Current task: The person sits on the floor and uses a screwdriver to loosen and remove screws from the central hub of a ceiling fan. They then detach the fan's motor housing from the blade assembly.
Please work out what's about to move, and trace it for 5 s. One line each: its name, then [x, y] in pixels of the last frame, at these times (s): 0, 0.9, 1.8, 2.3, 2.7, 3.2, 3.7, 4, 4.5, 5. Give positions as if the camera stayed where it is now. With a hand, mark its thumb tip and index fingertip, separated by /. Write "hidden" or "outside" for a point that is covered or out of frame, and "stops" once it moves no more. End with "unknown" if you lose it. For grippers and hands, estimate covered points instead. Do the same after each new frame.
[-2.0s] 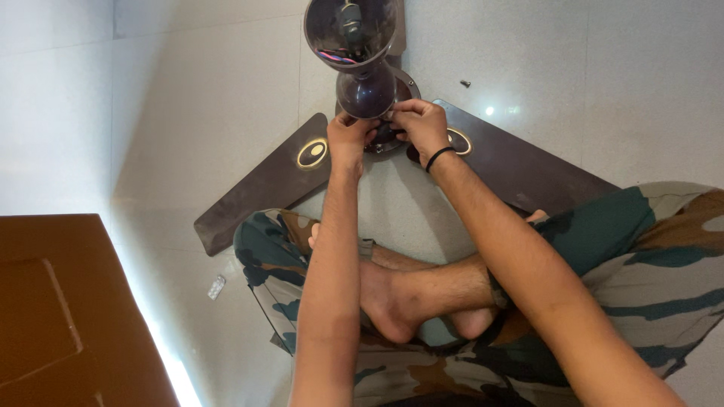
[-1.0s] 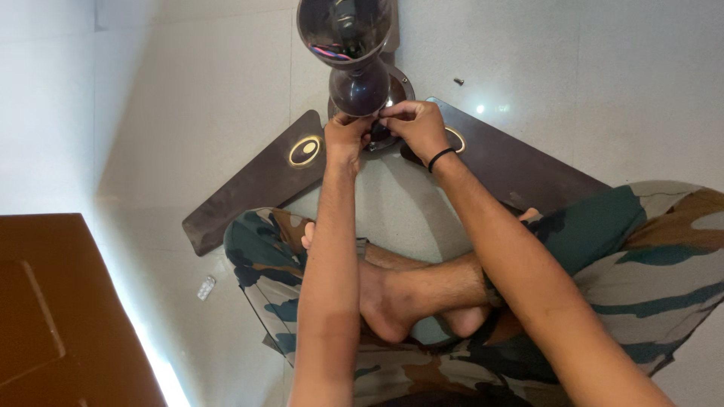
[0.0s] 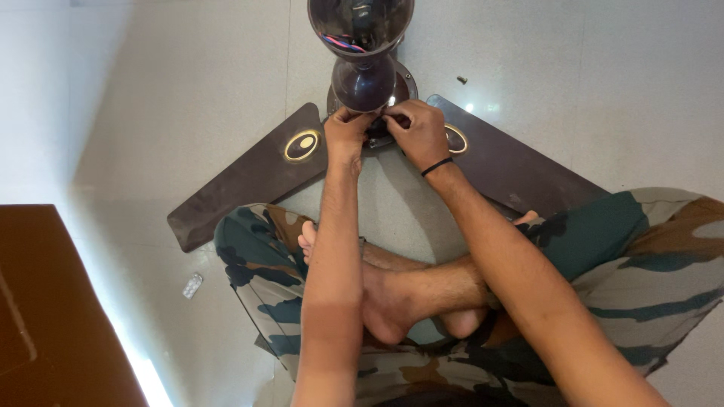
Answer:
fan downrod with dark canopy cups: [363, 55] [368, 59] [369, 61] [372, 62] [369, 61] [372, 61] stops
right hand: [387, 118]/[386, 110] [386, 119]/[388, 116] [388, 115]/[383, 119] [387, 122]/[389, 118] [387, 118]/[383, 119] [383, 118]/[384, 115] [392, 124]/[389, 120] [388, 113]/[381, 124] [385, 116]/[384, 115] [394, 117]/[387, 125]

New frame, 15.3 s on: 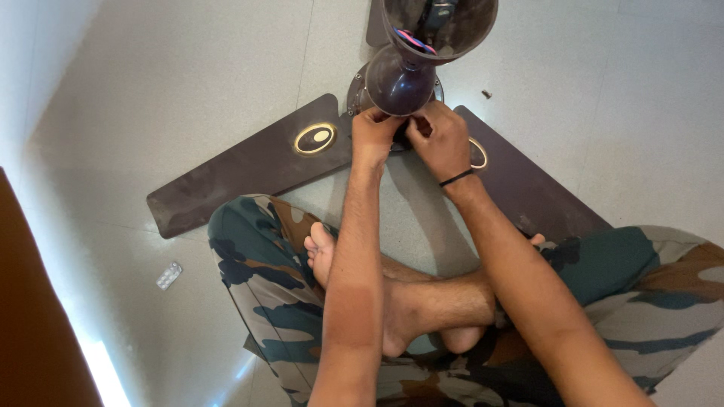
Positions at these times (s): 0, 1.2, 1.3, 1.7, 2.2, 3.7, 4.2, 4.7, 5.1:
right hand: [411, 120]/[413, 110] [419, 114]/[408, 123] [418, 112]/[409, 121] [413, 117]/[412, 116] [418, 116]/[411, 120] [411, 127]/[410, 118] [412, 125]/[408, 128] [409, 130]/[413, 123] [412, 123]/[407, 127]

